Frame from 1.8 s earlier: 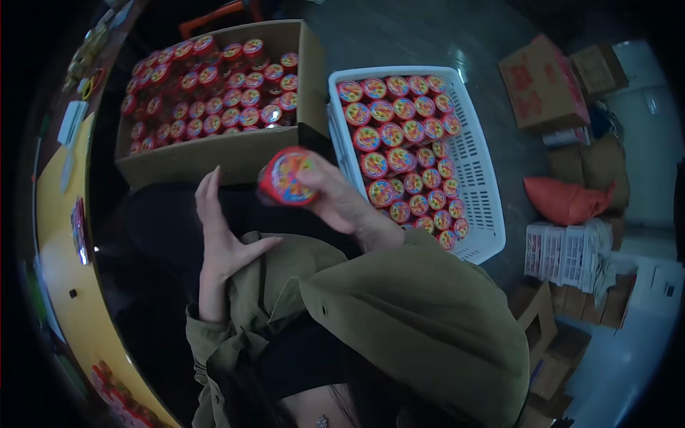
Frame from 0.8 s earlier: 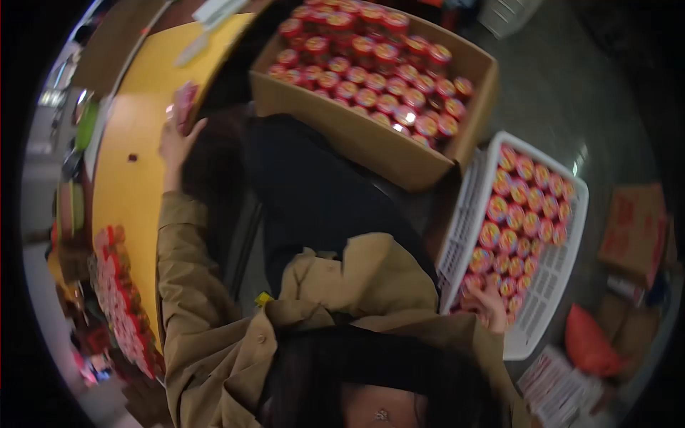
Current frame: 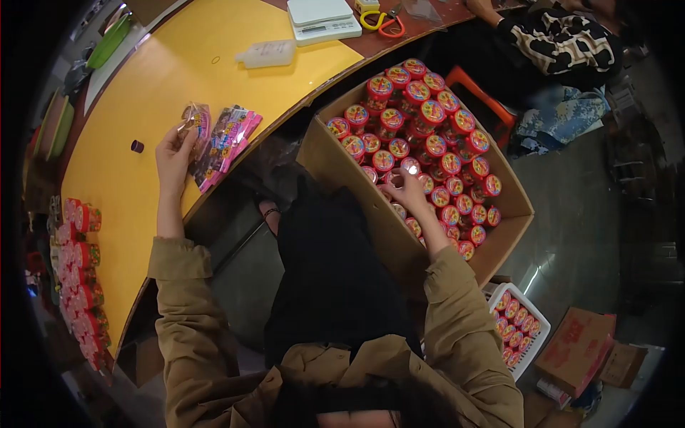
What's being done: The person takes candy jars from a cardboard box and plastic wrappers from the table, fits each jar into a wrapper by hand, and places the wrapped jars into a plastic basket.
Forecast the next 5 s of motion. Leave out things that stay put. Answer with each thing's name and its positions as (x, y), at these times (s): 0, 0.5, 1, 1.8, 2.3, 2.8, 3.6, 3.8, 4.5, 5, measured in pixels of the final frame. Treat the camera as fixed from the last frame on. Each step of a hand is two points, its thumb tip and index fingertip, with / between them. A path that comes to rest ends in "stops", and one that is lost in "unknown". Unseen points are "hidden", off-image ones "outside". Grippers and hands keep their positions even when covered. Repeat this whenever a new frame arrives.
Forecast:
red-lidded candy jar: (397, 180) (379, 149) (413, 311) (462, 370) (459, 407) (445, 427) (441, 426) (441, 420) (456, 394) (449, 386)
pink printed plastic wrapper: (195, 128) (205, 154) (392, 273) (460, 376) (469, 410) (447, 414) (445, 414) (444, 408) (453, 396) (442, 390)
left hand: (194, 130)/(196, 135) (184, 153)/(188, 144) (369, 259)/(371, 259) (434, 397)/(466, 362) outside/(488, 367) outside/(483, 376) outside/(478, 374) outside/(470, 370) (438, 414)/(462, 378) (432, 403)/(447, 377)
right hand: (383, 187)/(394, 169) (375, 159)/(386, 137) (433, 344)/(414, 249) (447, 391)/(475, 341) outside/(481, 368) outside/(452, 381) outside/(458, 390) (474, 424)/(450, 388) (466, 426)/(451, 374) (473, 409)/(445, 375)

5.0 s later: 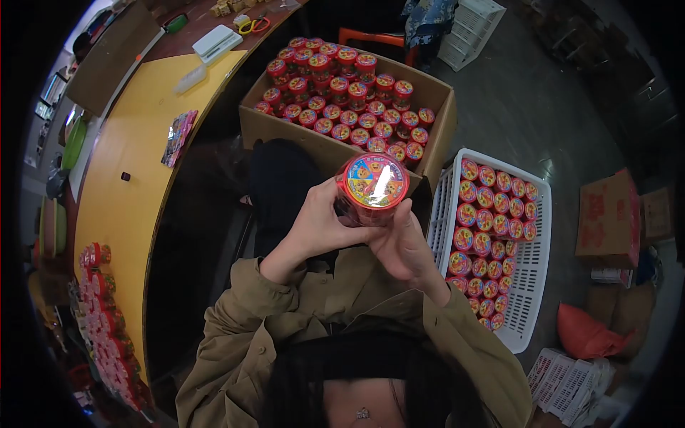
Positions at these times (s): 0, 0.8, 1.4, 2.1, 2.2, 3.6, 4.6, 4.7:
red-lidded candy jar: (372, 190) (518, 260) (499, 246) hidden hidden hidden (485, 241) (485, 241)
red-lidded candy jar: hidden hidden hidden (399, 93) (401, 95) (305, 164) (303, 188) (299, 195)
pink printed plastic wrapper: (369, 199) (503, 262) hidden hidden hidden hidden hidden hidden
pink printed plastic wrapper: hidden hidden hidden (175, 148) (173, 147) (240, 159) (265, 187) (262, 182)
left hand: (379, 230)/(373, 190) (365, 226)/(366, 176) (186, 125)/(162, 111) (174, 127)/(167, 127) (172, 129)/(163, 128) (224, 167)/(224, 162) (251, 208)/(262, 190) (255, 188)/(259, 174)
right hand: (412, 199)/(362, 182) (517, 257)/(513, 256) (503, 245)/(511, 250) (400, 104)/(402, 78) (404, 105)/(403, 80) (309, 205)/(291, 144) (308, 224)/(283, 154) (303, 224)/(281, 158)

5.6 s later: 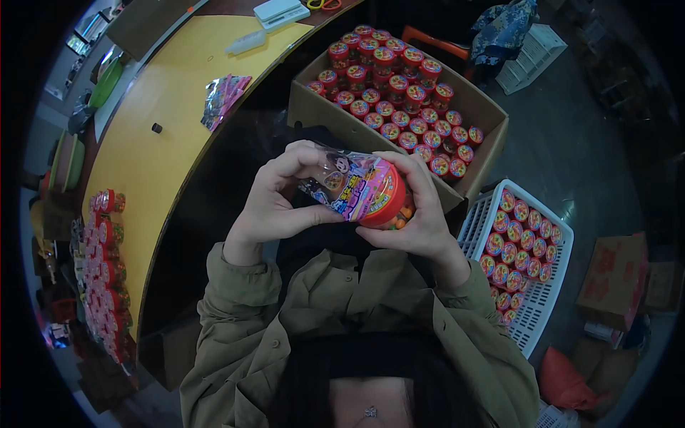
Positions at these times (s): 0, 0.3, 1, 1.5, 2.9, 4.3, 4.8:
red-lidded candy jar: (386, 199) (384, 198) (375, 212) (382, 212) (371, 206) (438, 263) (534, 293)
pink printed plastic wrapper: (348, 185) (351, 180) (360, 178) (374, 182) (370, 196) (449, 275) (523, 294)
left hand: (339, 217)/(336, 165) (348, 225)/(341, 151) (362, 217)/(377, 137) (378, 230)/(389, 163) (361, 211)/(384, 177) (456, 302)/(466, 258) (341, 123)/(333, 95)
right hand: (364, 227)/(380, 156) (364, 225)/(386, 159) (392, 232)/(386, 163) (403, 227)/(397, 166) (369, 255)/(395, 175) (451, 301)/(477, 256) (521, 294)/(538, 286)

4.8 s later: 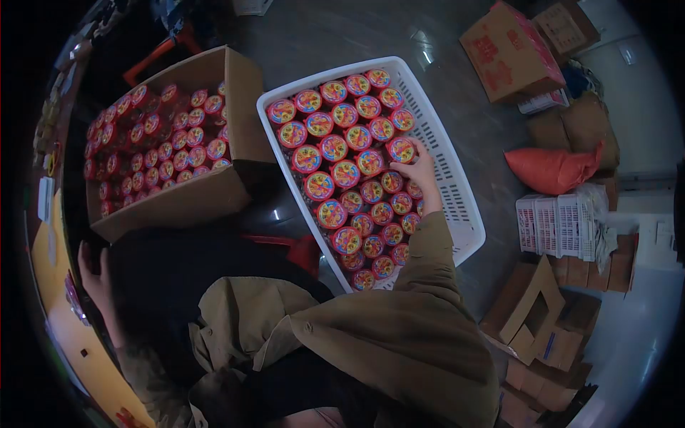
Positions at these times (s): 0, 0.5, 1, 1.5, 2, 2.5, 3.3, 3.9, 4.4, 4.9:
red-lidded candy jar: hidden hidden hidden hidden (155, 127) (148, 144) (96, 195) (90, 312) (112, 335) (109, 335)
pink printed plastic wrapper: hidden hidden hidden (81, 304) (75, 312) (71, 332) (73, 266) (92, 341) (106, 339) (97, 335)
left hand: (100, 250)/(84, 240) (74, 275)/(60, 285) (66, 292)/(67, 305) (76, 301)/(73, 301) (71, 316)/(75, 316) (72, 337)/(71, 337) (74, 270)/(75, 279) (93, 358)/(85, 326) (113, 350)/(101, 337) (115, 368)/(88, 307)
right hand: (392, 165)/(406, 140) (406, 79)/(440, 35) (107, 105)/(112, 42) unknown

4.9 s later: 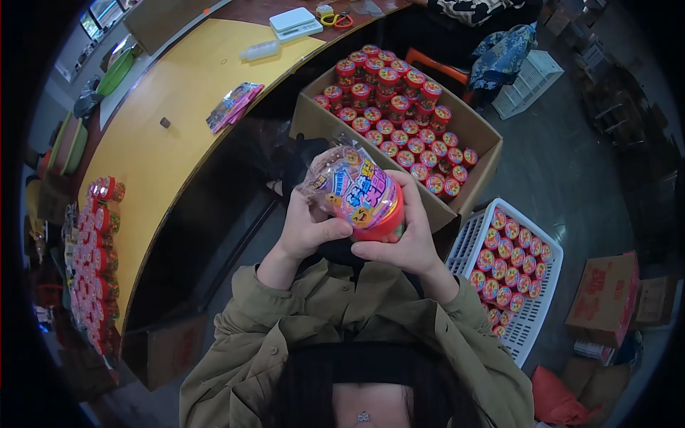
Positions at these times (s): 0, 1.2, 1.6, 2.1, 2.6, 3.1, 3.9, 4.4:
red-lidded candy jar: (377, 212) (370, 224) (366, 212) (365, 209) (379, 221) (404, 243) (532, 315) (524, 310)
pink printed plastic wrapper: (350, 187) (350, 202) (350, 182) (363, 199) (379, 226) (406, 257) (526, 317) hidden
left hand: (349, 233)/(345, 156) (359, 246)/(380, 181) (363, 211)/(354, 155) (367, 227)/(379, 181) (376, 254)/(396, 215) (407, 278)/(413, 226) (430, 197)/(428, 154) (390, 176)/(385, 152)
right hand: (354, 253)/(376, 174) (350, 260)/(388, 171) (346, 264)/(397, 167) (351, 248)/(408, 161) (369, 246)/(402, 174) (406, 310)/(457, 206) (527, 309)/(541, 316) (516, 314)/(532, 302)

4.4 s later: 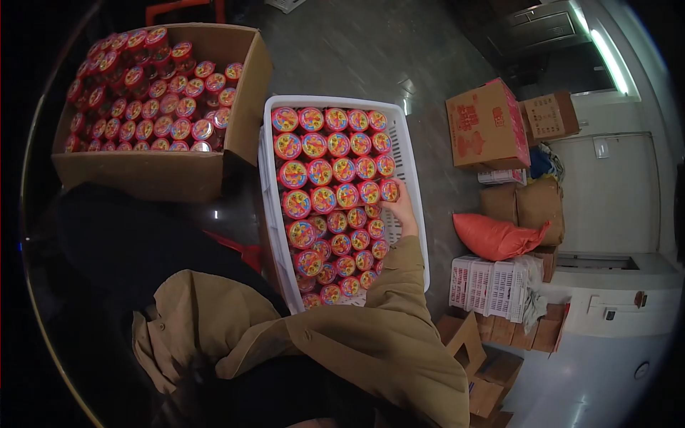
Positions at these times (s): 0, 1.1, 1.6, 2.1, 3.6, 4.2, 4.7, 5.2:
red-lidded candy jar: hidden (188, 126) (206, 132) (171, 117) (69, 208) (75, 279) (74, 284) (83, 308)
pink printed plastic wrapper: hidden hidden hidden hidden (40, 236) (45, 293) (50, 282) (59, 328)
right hand: (380, 202)/(393, 179) (194, 133)/(189, 108) (216, 141)/(198, 118) (176, 127)/(172, 95) (90, 266)/(57, 173) (102, 313)/(45, 229) (96, 318)/(47, 244) (110, 353)/(61, 259)

